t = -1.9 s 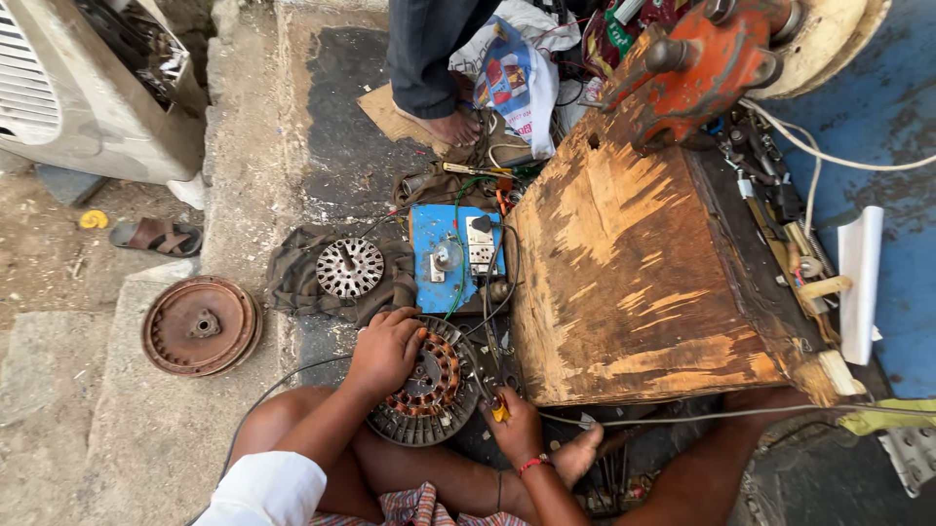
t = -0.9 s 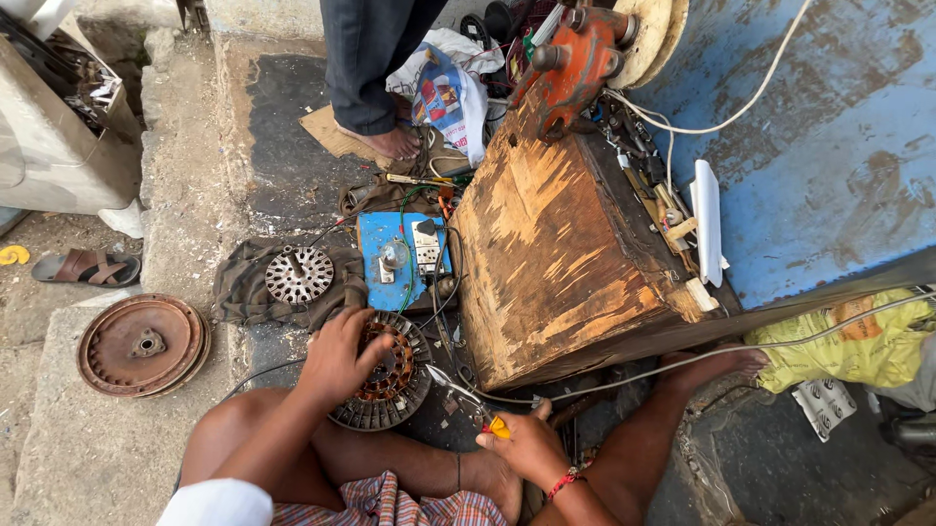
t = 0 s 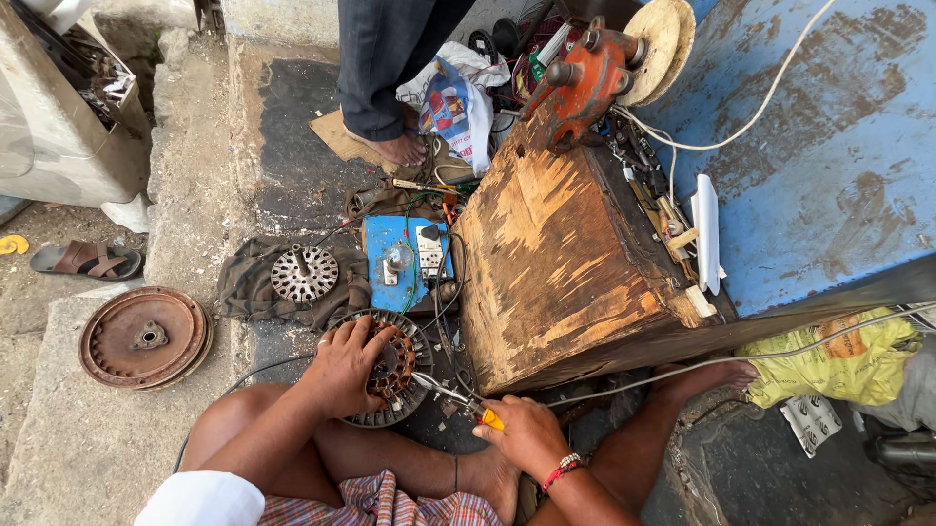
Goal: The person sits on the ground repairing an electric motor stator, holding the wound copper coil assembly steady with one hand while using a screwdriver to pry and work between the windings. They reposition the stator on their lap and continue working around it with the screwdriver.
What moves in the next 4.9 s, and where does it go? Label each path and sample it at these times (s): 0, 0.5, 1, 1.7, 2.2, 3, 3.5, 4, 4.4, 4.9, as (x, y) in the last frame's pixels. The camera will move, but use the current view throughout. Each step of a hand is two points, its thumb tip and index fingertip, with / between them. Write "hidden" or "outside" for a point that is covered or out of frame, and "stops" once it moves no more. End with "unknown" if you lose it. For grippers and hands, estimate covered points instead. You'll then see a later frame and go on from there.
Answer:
metal snips with yellow and red handles: (468, 403) (469, 404) (459, 413) (471, 399) (475, 388) (471, 387) (468, 389) (470, 383) (470, 394) (466, 390)
left hand: (378, 406)/(395, 322) (444, 443)/(434, 420) (458, 419)/(469, 411) (372, 378)/(358, 349) (399, 404)/(380, 312) (391, 399)/(392, 310) (389, 402)/(390, 316) (390, 399)/(394, 315) (392, 401)/(395, 315) (389, 395)/(386, 309)
right hand: (477, 433)/(484, 408) (469, 430)/(483, 419) (472, 450)/(468, 417) (489, 434)/(480, 393) (493, 417)/(489, 385) (484, 415)/(485, 403) (491, 412)/(492, 393) (486, 406)/(493, 387) (466, 419)/(471, 402) (467, 415)/(472, 391)

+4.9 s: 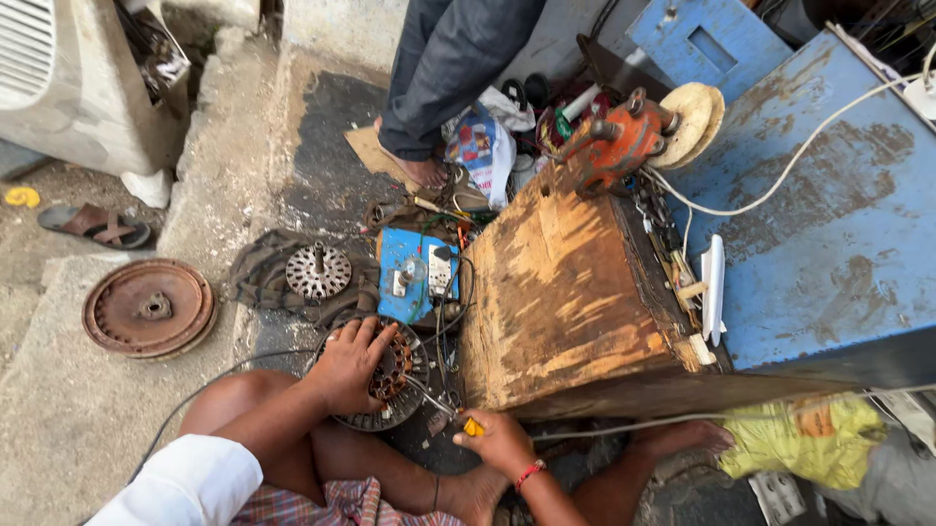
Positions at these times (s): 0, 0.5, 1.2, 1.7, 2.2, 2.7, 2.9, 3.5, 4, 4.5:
right hand: (451, 438)/(459, 415) (464, 434)/(475, 419) (459, 430)/(481, 419) (459, 428)/(484, 420) (438, 428)/(457, 421) (438, 429)/(457, 421) (448, 429)/(471, 425) (457, 428)/(475, 412) (470, 448)/(470, 433) (471, 441)/(483, 431)

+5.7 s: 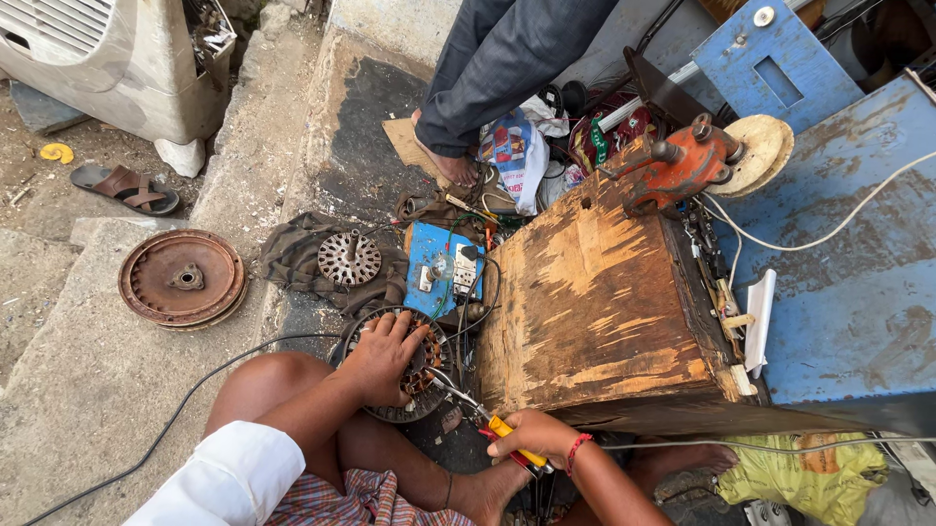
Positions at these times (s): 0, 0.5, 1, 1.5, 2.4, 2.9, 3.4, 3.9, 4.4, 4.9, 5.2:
metal snips with yellow and red handles: (483, 413) (482, 414) (484, 405) (483, 405) (455, 421) (454, 414) (466, 411) (457, 418) (454, 423) (472, 410) (476, 403)
left hand: (402, 397)/(422, 322) (405, 399)/(421, 325) (403, 400)/(425, 327) (403, 401)/(425, 325) (403, 404)/(425, 325) (418, 336)/(407, 307) (407, 337)/(410, 318) (402, 344)/(410, 324) (417, 346)/(410, 326) (421, 351)/(422, 327) (422, 352)/(424, 327)
right hand: (495, 454)/(497, 448) (510, 457)/(496, 444) (517, 442)/(509, 423) (500, 442)/(515, 419) (458, 429)/(463, 408) (453, 434)/(467, 414) (473, 435)/(487, 415) (454, 438)/(472, 426) (445, 437)/(465, 424) (478, 437)/(499, 430) (491, 433)/(510, 418)

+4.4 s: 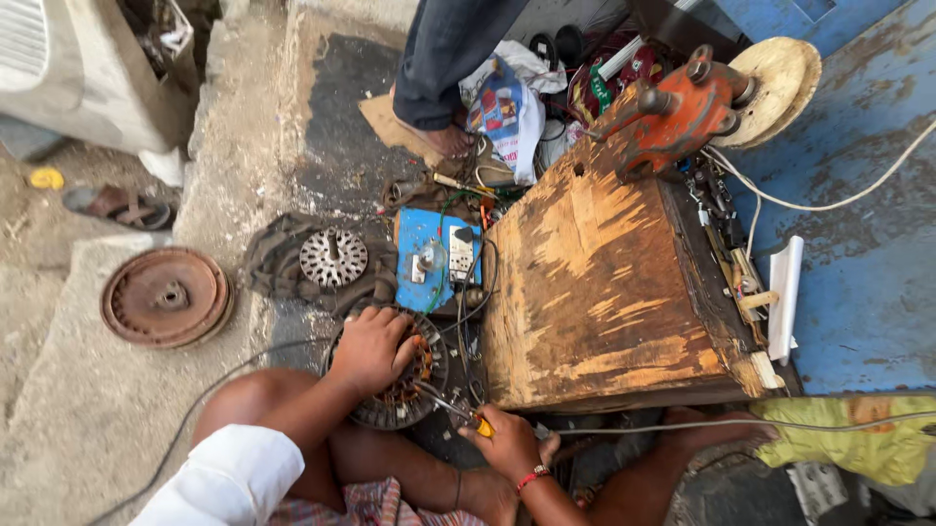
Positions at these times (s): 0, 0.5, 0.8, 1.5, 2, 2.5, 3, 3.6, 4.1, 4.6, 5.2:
metal snips with yellow and red handles: (465, 413) (478, 403) (482, 395) (475, 380) (442, 357) (494, 413) (475, 438) (473, 434) (473, 422) (468, 430) (465, 421)
left hand: (414, 341)/(406, 320) (419, 345)/(420, 320) (421, 347)/(422, 320) (420, 357)/(422, 322) (422, 360)/(426, 329) (421, 352)/(425, 322) (416, 349)/(420, 321) stops
right hand: (456, 430)/(477, 414) (486, 431)/(509, 421) (499, 426)/(520, 408) (504, 400)/(521, 383) (453, 322)/(459, 313) (520, 450)/(537, 424) (491, 490)/(483, 470) (495, 477)/(496, 463) (481, 447)/(480, 431) (479, 466)/(480, 456) (466, 451)/(472, 440)

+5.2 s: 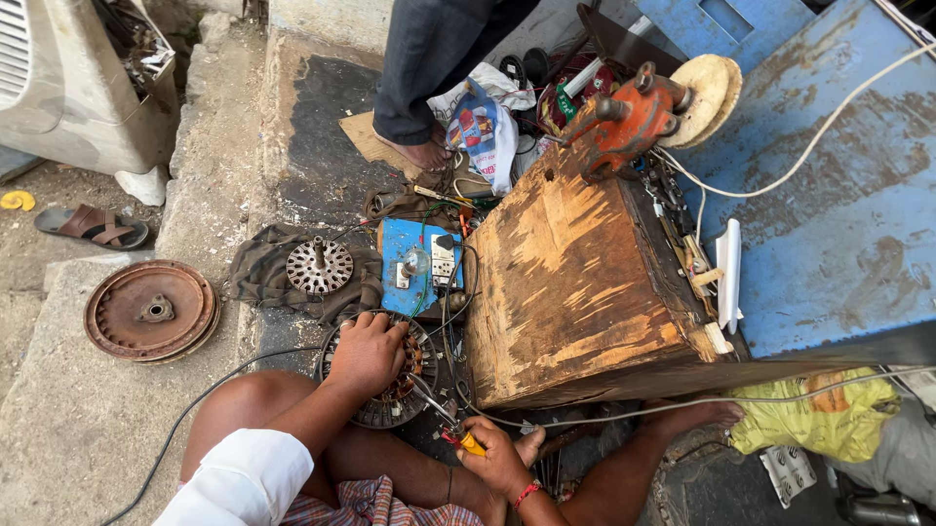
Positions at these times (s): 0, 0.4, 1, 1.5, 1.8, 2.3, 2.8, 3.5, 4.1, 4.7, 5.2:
metal snips with yellow and red handles: (450, 422) (447, 428) (454, 431) (451, 436) (454, 409) (457, 408) (459, 404) (462, 404) (457, 372) (472, 386) (483, 398)
left hand: (399, 349)/(402, 323) (395, 350)/(400, 325) (395, 352)/(399, 325) (399, 345)/(402, 324) (401, 340)/(401, 323) (399, 339)/(401, 324) (397, 339)/(400, 324) (400, 340)/(399, 322) (406, 338)/(403, 321) (420, 348)/(417, 344) (418, 349)/(420, 341)
right hand: (452, 451)/(458, 441) (442, 448)/(460, 444) (452, 462)/(454, 455) (461, 474)/(456, 458) (482, 442)/(484, 434) (482, 440)/(485, 428) (467, 437)/(487, 413) (467, 434)/(494, 425) (475, 394)/(491, 376) (441, 339)/(443, 331) (516, 412)/(520, 399)

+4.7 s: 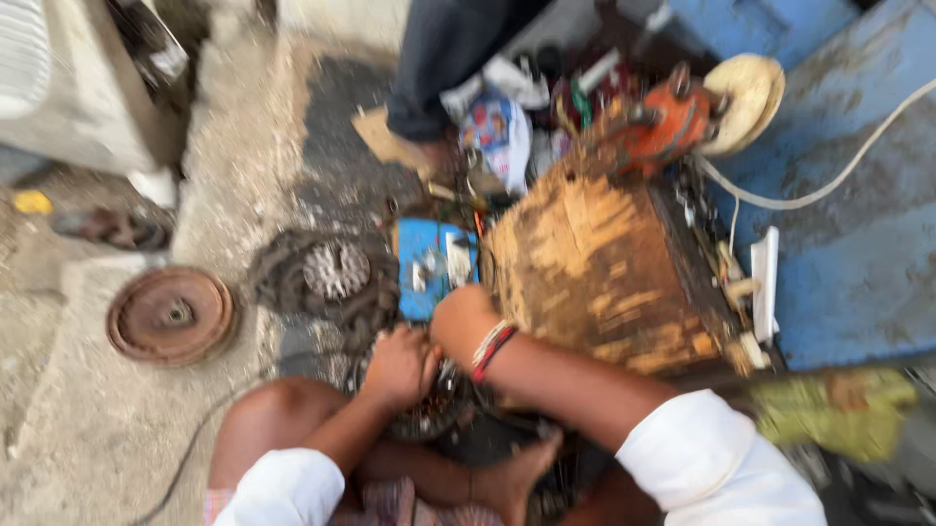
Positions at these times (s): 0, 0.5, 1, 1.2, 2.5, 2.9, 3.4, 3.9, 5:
copper-wound motor stator: (409, 380) (415, 380) (412, 375) (410, 377) (408, 378) (410, 376) (411, 378) (408, 375) (402, 352)
metal snips with yellow and red handles: (490, 392) (502, 403) (484, 433) (484, 431) (481, 424) (485, 415) (463, 380) (487, 414) (453, 403)
left hand: (437, 353)/(433, 348) (435, 354)/(436, 345) (429, 350)/(429, 338) (428, 354)/(428, 342) (432, 356)/(427, 335) (423, 424)/(431, 335) (423, 419)/(432, 336) (420, 421)/(431, 333) (412, 393)/(399, 311)
right hand: (459, 345)/(460, 336) (536, 418)/(539, 404) (493, 464)/(500, 454) (495, 462)/(504, 448) (485, 453)/(526, 432) (494, 445)/(522, 428) (488, 357)/(493, 357) (486, 434)/(514, 414) (434, 408)/(454, 405)

